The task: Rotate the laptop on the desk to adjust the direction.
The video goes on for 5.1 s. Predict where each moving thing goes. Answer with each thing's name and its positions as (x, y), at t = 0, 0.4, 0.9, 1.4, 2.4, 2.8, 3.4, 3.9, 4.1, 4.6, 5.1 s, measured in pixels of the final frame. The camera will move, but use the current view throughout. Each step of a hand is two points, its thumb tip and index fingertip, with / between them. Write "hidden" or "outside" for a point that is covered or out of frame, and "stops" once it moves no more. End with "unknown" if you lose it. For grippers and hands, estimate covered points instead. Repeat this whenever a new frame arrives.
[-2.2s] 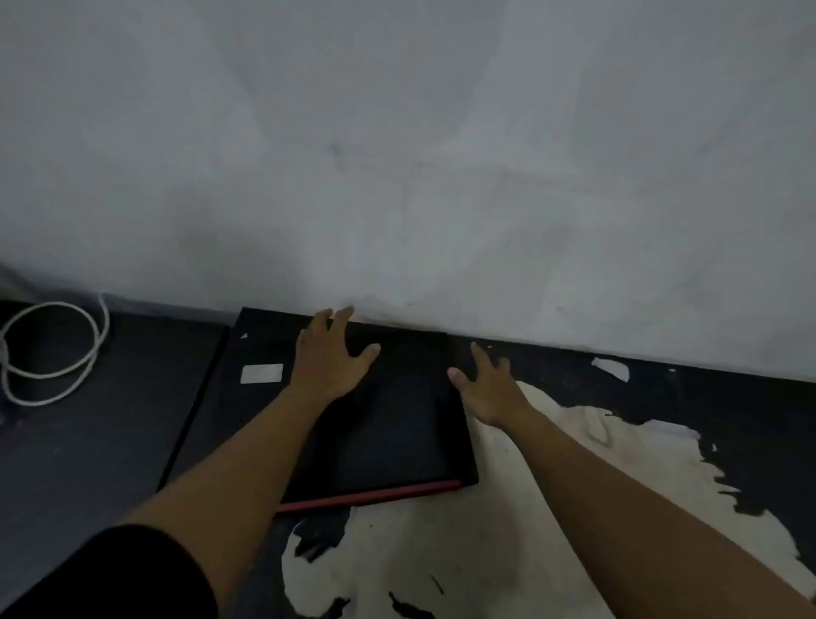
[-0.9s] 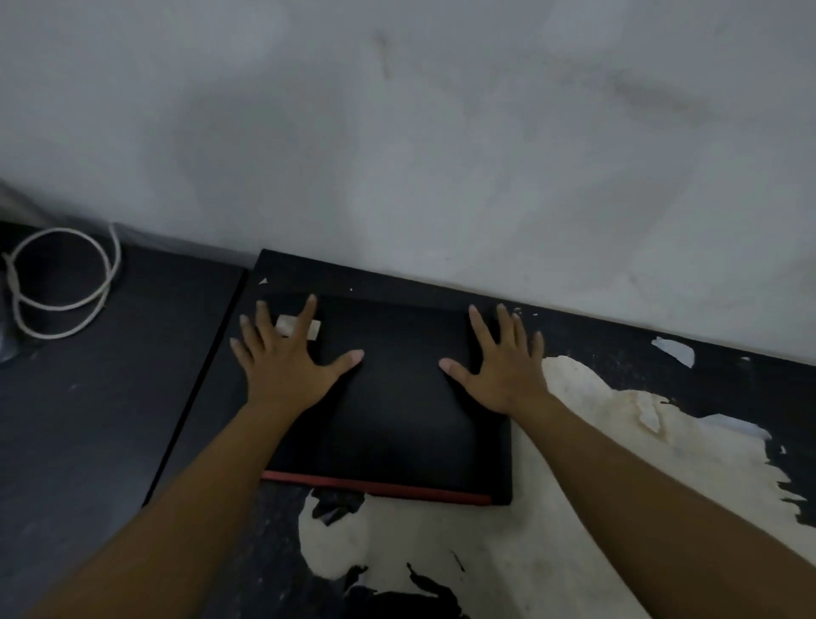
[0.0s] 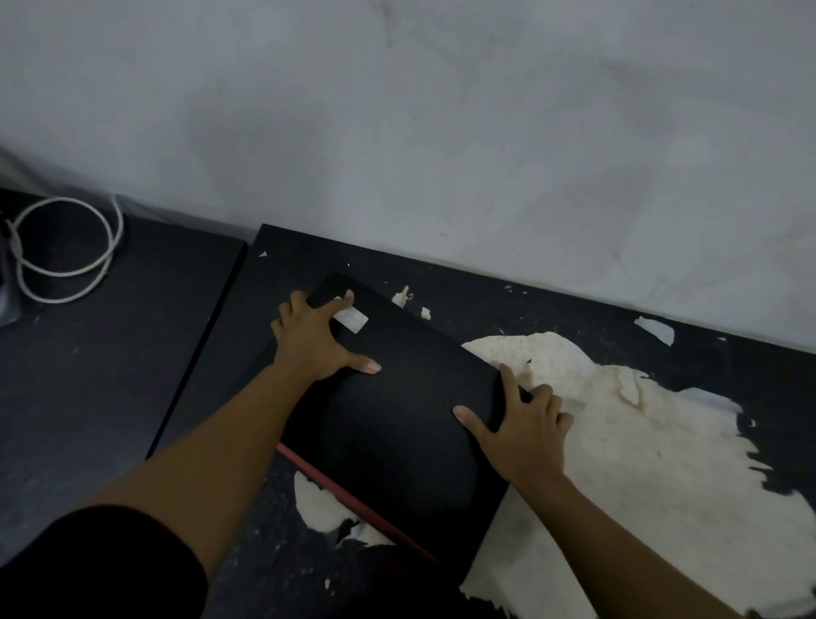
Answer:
black laptop with red hinge strip: (389, 415) (386, 418) (388, 421) (434, 424) (448, 429) (450, 428) (452, 429) (474, 426) (475, 432) (472, 437) (481, 452)
left hand: (382, 365)/(350, 295) (325, 375)/(264, 339) (329, 384)/(265, 344) (399, 360)/(362, 295) (440, 390)/(374, 323) (435, 418)/(359, 379) (432, 420)/(370, 385) (464, 404)/(425, 351) (453, 406)/(409, 344) (416, 446)/(338, 426) (438, 435)/(351, 402)
right hand: (464, 404)/(506, 368) (459, 404)/(483, 353) (462, 415)/(481, 366) (489, 464)/(530, 418) (481, 423)/(537, 383) (482, 374)/(515, 319) (473, 366)/(481, 301) (525, 382)/(559, 330) (525, 383)/(559, 331) (523, 384)/(553, 325) (539, 412)/(578, 357)

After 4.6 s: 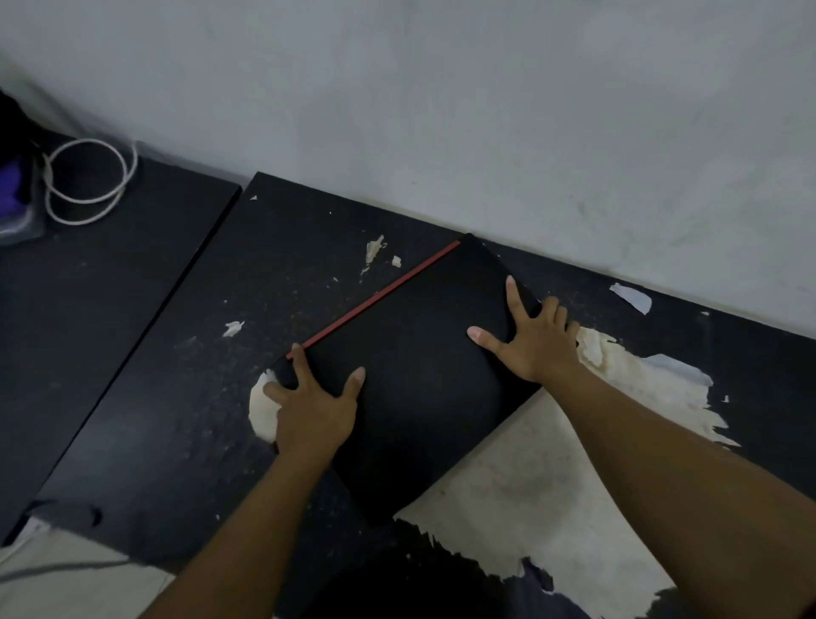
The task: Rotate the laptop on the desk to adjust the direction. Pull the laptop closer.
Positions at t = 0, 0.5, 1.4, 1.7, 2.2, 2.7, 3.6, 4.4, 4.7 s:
black laptop with red hinge strip: (416, 368) (421, 381) (423, 371) (420, 364) (418, 369) (415, 370) (424, 375) (400, 522) (406, 573)
left hand: (360, 367)/(293, 344) (380, 359)/(307, 324) (368, 364)/(323, 307) (366, 353)/(330, 301) (367, 342)/(330, 301) (368, 345)/(329, 297) (361, 355)/(317, 309) (329, 531)/(282, 430) (333, 591)/(287, 472)
right hand: (474, 326)/(515, 277) (485, 352)/(536, 308) (487, 387)/(551, 347) (484, 388)/(549, 353) (485, 396)/(550, 365) (482, 399)/(548, 360) (491, 405)/(553, 369) (504, 590)/(576, 526) outside/(582, 581)

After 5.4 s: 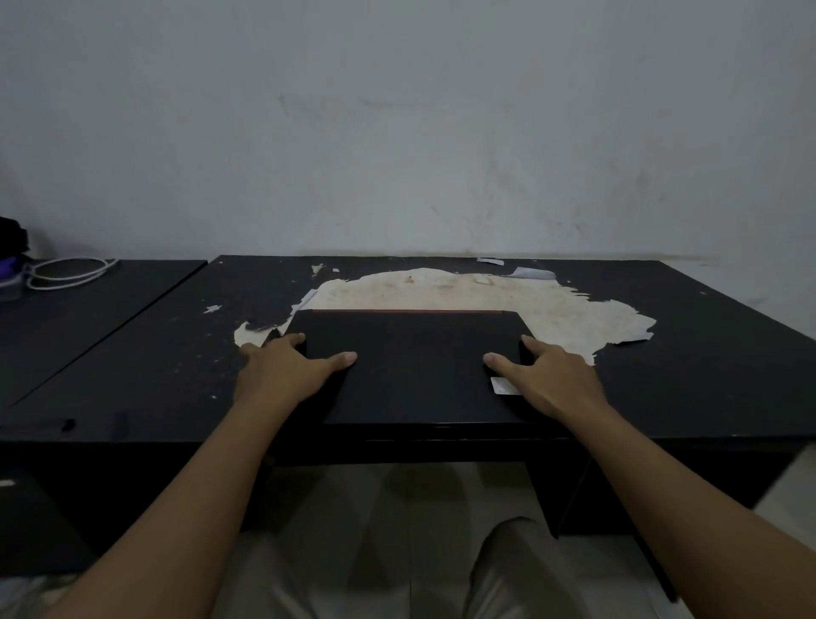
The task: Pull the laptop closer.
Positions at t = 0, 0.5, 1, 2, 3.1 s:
left hand: (356, 350)/(299, 338) (356, 408)/(321, 345) (327, 451)/(324, 353) (324, 449)/(316, 375) (324, 450)/(315, 377)
right hand: (488, 352)/(524, 337) (495, 357)/(524, 336) (505, 363)/(533, 346) (508, 443)/(526, 377) (509, 446)/(530, 384)

